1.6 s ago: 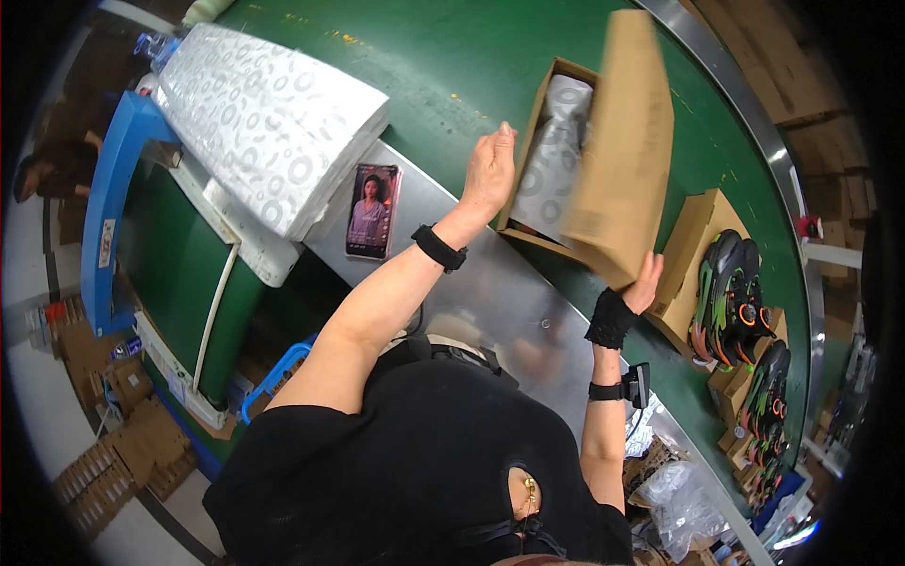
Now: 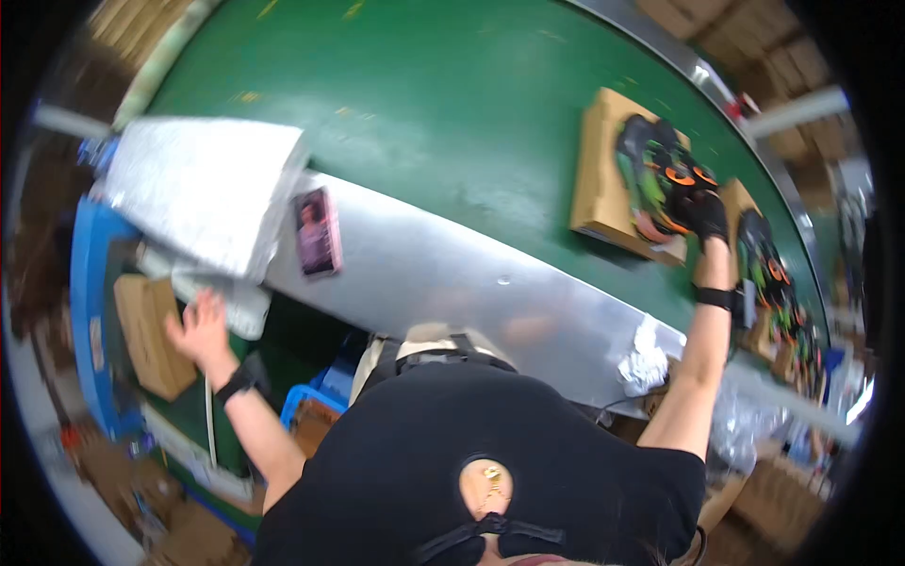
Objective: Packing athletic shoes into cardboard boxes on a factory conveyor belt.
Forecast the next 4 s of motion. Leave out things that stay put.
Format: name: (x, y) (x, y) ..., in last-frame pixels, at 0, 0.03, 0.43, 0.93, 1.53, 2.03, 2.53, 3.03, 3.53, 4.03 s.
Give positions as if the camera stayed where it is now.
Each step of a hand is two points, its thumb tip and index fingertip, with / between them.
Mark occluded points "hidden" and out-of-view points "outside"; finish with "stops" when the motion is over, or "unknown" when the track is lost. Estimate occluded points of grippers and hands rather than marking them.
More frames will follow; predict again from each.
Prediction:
cardboard shoe box: (622, 177) (622, 177) (622, 177) (622, 177) (609, 162) (604, 201) (501, 141) stops
black and green athletic shoe: (679, 166) (677, 162) (631, 185) (514, 275) stops
black and green athletic shoe: (648, 177) (646, 175) (593, 232) (495, 325) stops
patterned white tissue paper sheet: (201, 187) (201, 187) (201, 187) (201, 187) (201, 187) (201, 187) (201, 187) (198, 186) (158, 183) (465, 109)
small white desiccant packet: hidden hidden hidden hidden hidden (647, 318) (601, 267) (519, 191) (495, 186) hidden
left hand: (168, 318)/(191, 308) (176, 314)/(197, 303) (319, 244)/(318, 237) (530, 281)/(513, 257) (554, 254)/(552, 192) (451, 179)/(446, 167) (318, 183)/(316, 177) (254, 200)/(228, 191) (120, 186)/(123, 180) (701, 168)/(656, 119)
right hand: (674, 194)/(682, 189) (671, 194)/(678, 189) (657, 255)/(656, 253) (575, 279)/(576, 275) (609, 250)/(651, 220) (631, 322)/(631, 323) (636, 323)/(643, 321) (550, 231)/(575, 195) (513, 237)/(520, 203) (560, 153)/(557, 134)

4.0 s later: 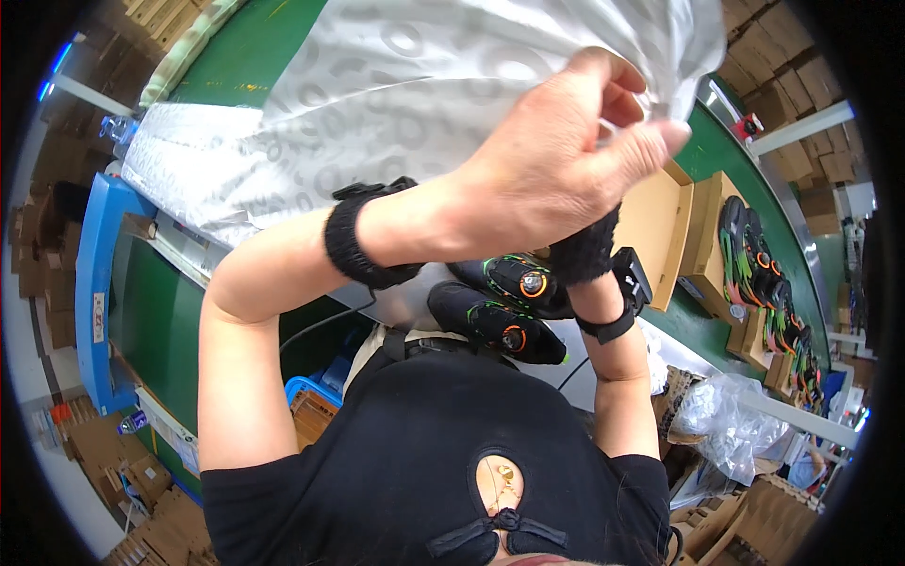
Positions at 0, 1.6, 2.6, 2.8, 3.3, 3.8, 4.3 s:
cardboard shoe box: (658, 226) (658, 226) (658, 226) (658, 226) (658, 226) (658, 226) (527, 134)
black and green athletic shoe: (516, 280) (574, 193) hidden hidden hidden hidden hidden
black and green athletic shoe: (495, 323) (495, 323) (495, 323) (508, 276) (499, 260) (476, 104) (518, 133)
patterned white tissue paper sheet: (474, 92) (503, 155) (535, 141) (523, 115) stops
left hand: (677, 138)/(641, 106) (414, 154)/(411, 157) (465, 180)/(466, 169) (478, 215)/(481, 188) (462, 288)/(478, 243) (462, 98)/(466, 104) (537, 164)/(524, 176)
right hand: (561, 148)/(559, 132) (592, 232)/(589, 231) (595, 298)/(605, 284) (544, 325)/(557, 304) (527, 272)/(541, 232) (535, 255)/(532, 246) (574, 224)/(571, 224)

